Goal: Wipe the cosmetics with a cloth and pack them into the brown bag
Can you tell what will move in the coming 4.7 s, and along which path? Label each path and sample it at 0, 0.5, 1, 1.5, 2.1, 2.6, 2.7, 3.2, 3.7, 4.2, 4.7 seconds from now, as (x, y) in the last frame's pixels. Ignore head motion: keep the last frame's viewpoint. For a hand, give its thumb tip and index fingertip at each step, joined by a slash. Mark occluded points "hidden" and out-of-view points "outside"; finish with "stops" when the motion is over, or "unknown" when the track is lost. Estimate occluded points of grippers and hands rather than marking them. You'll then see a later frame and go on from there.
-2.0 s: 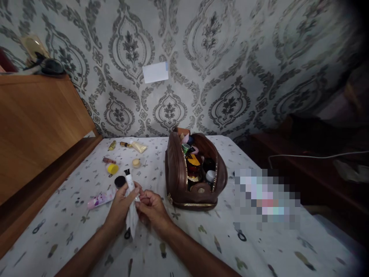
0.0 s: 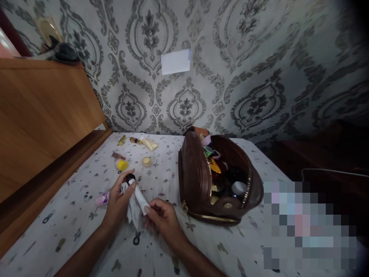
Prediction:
white cloth: (133, 212) (121, 214) (122, 214) (125, 218) outside outside outside hidden hidden hidden (155, 246)
white tube with black cap: (140, 197) (137, 197) (142, 194) (146, 212) (179, 217) (169, 233) (166, 236) (164, 246) (161, 259) (312, 187) (213, 133)
left hand: (136, 181)/(131, 171) (125, 178)/(125, 191) (129, 182)/(126, 195) (140, 191)/(135, 204) (178, 225)/(177, 232) (182, 260)/(171, 245) (179, 265)/(168, 248) (171, 255)/(164, 248) (170, 248)/(175, 225) (177, 236)/(169, 245) (172, 220)/(160, 233)
right hand: (144, 205)/(145, 214) (155, 197)/(151, 202) (160, 189)/(153, 194) (169, 229)/(149, 208) (189, 209)/(181, 187) (177, 226)/(170, 211) (177, 230)/(167, 220) (174, 244)/(179, 257) (164, 266)/outside outside/(353, 186) (224, 121)/(219, 123)

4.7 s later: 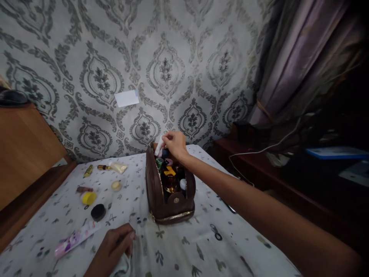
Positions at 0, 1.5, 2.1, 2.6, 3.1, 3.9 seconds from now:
white cloth: (122, 265) hidden hidden hidden (94, 229) (98, 243)
cream-colored tube: (119, 167) (119, 167) (123, 166) (118, 178) (107, 208) (107, 208)
jar with yellow lid: (89, 198) (89, 198) (89, 198) (89, 198) (89, 198) (117, 215)
left hand: (136, 232)/(129, 251) (109, 171)/(111, 170) (118, 167)/(121, 165) unknown
right hand: (163, 138)/(161, 140) (118, 243)/(109, 246) (119, 246)/(110, 242) (120, 234)/(113, 236) (120, 226)/(119, 226) (110, 242)/(115, 213)

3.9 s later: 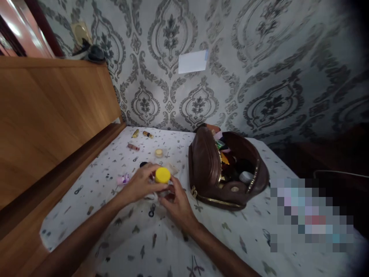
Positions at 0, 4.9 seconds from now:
white cloth: (153, 192) (176, 212)
jar with yellow lid: (163, 178) (232, 173)
left hand: (166, 183)/(164, 175) (186, 204)/(184, 215)
right hand: (160, 195)/(164, 176) (199, 238)/(207, 245)

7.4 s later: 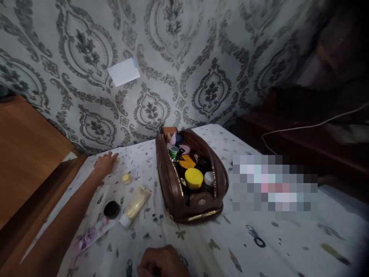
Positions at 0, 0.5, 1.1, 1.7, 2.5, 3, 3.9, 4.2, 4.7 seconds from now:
white cloth: hidden hidden outside outside (153, 262) (145, 264) (138, 251) (136, 246) (145, 247)
small black and gold bottle: hidden hidden (145, 226) (153, 257) (160, 223) (153, 226) (153, 242) (157, 239) (162, 238)
right hand: (140, 274)/outside (138, 265)/(137, 267) (153, 260)/(143, 249) (154, 268)/(146, 269) (158, 239)/(148, 225) (151, 257)/(150, 237) (155, 257)/(152, 243) (154, 246)/(158, 243) (147, 259)/(152, 250)

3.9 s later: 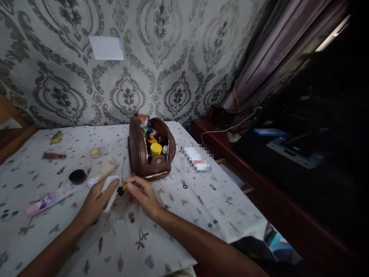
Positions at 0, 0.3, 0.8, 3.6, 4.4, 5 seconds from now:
white cloth: (111, 192) (109, 190) (116, 190) (118, 190) (120, 195) (122, 192)
small black and gold bottle: (122, 189) (123, 190) (126, 189) (164, 134) hidden hidden
right hand: (128, 184)/(123, 185) (126, 182)/(127, 187) (119, 192)/(122, 190) (166, 134)/(166, 135) (152, 141)/(147, 142) (153, 141)/(150, 143)

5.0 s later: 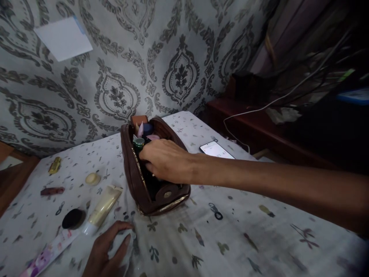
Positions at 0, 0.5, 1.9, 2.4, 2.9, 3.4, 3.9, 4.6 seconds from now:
white cloth: (121, 248) (94, 237) (44, 184) (53, 201) (70, 232) outside outside outside
small gold bottle: (55, 165) (55, 165) (55, 165) (66, 184) (85, 215) (123, 276) (129, 256) (137, 232)
left hand: (128, 234)/(131, 230) (102, 226)/(103, 218) (46, 173)/(42, 169) unknown
right hand: (151, 161)/(148, 165) (190, 165)/(186, 177) outside outside outside/(107, 241) outside outside outside

